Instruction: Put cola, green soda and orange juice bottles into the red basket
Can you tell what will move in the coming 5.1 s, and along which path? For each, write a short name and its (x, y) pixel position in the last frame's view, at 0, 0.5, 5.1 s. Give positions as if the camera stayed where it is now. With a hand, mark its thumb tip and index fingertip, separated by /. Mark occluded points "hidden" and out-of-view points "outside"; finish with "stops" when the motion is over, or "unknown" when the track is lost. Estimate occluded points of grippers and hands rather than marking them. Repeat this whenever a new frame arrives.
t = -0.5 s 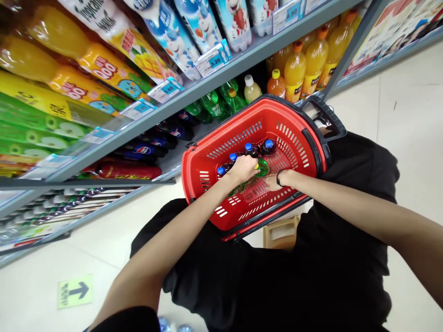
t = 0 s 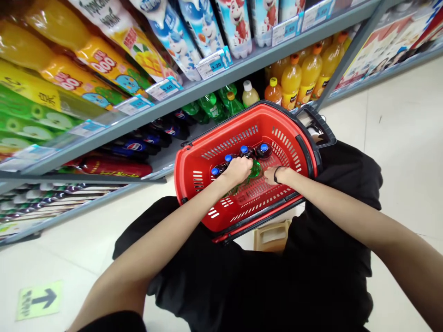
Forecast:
left hand: (249, 170)/(248, 165) (224, 168)/(221, 163) unknown

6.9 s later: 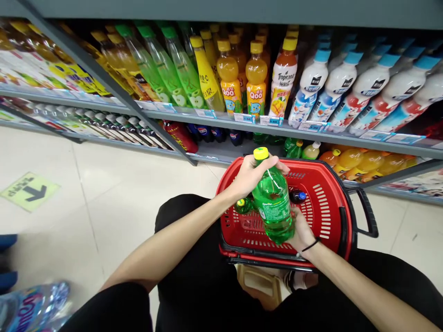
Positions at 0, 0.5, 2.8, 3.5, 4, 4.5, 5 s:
left hand: (283, 157)/(281, 171) (291, 171)/(285, 182) stops

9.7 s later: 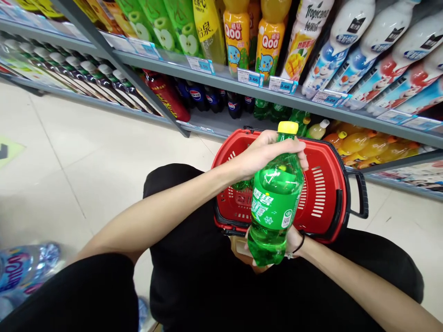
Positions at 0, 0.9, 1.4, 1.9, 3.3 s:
green soda bottle with yellow cap: (276, 198) (270, 175) (275, 180) (268, 179) (293, 204)
left hand: (315, 146)/(302, 158) (272, 103)/(281, 121) (274, 106)/(284, 123) (290, 111)/(285, 132) (314, 207)/(305, 213)

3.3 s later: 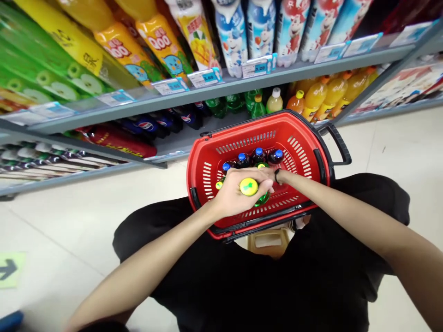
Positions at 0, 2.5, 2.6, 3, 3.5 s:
left hand: (277, 186)/(274, 194) (266, 187)/(271, 188) (256, 175)/(259, 174) (237, 167)/(233, 168) (249, 176)/(243, 171)

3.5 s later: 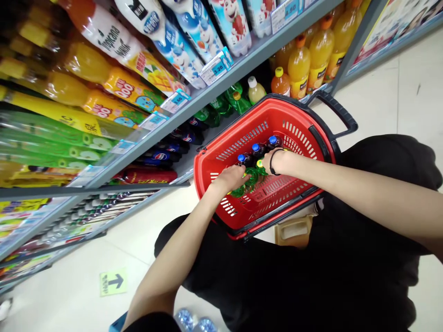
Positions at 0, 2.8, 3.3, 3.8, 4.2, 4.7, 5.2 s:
orange juice bottle: hidden (293, 53) (278, 64) (288, 61) (328, 58) hidden hidden
left hand: (250, 175)/(245, 171) (240, 201)/(242, 191) (242, 193)/(244, 185) (246, 195)/(245, 183) (248, 205)/(247, 177) (262, 204)/(251, 161) (274, 226)/(251, 170)

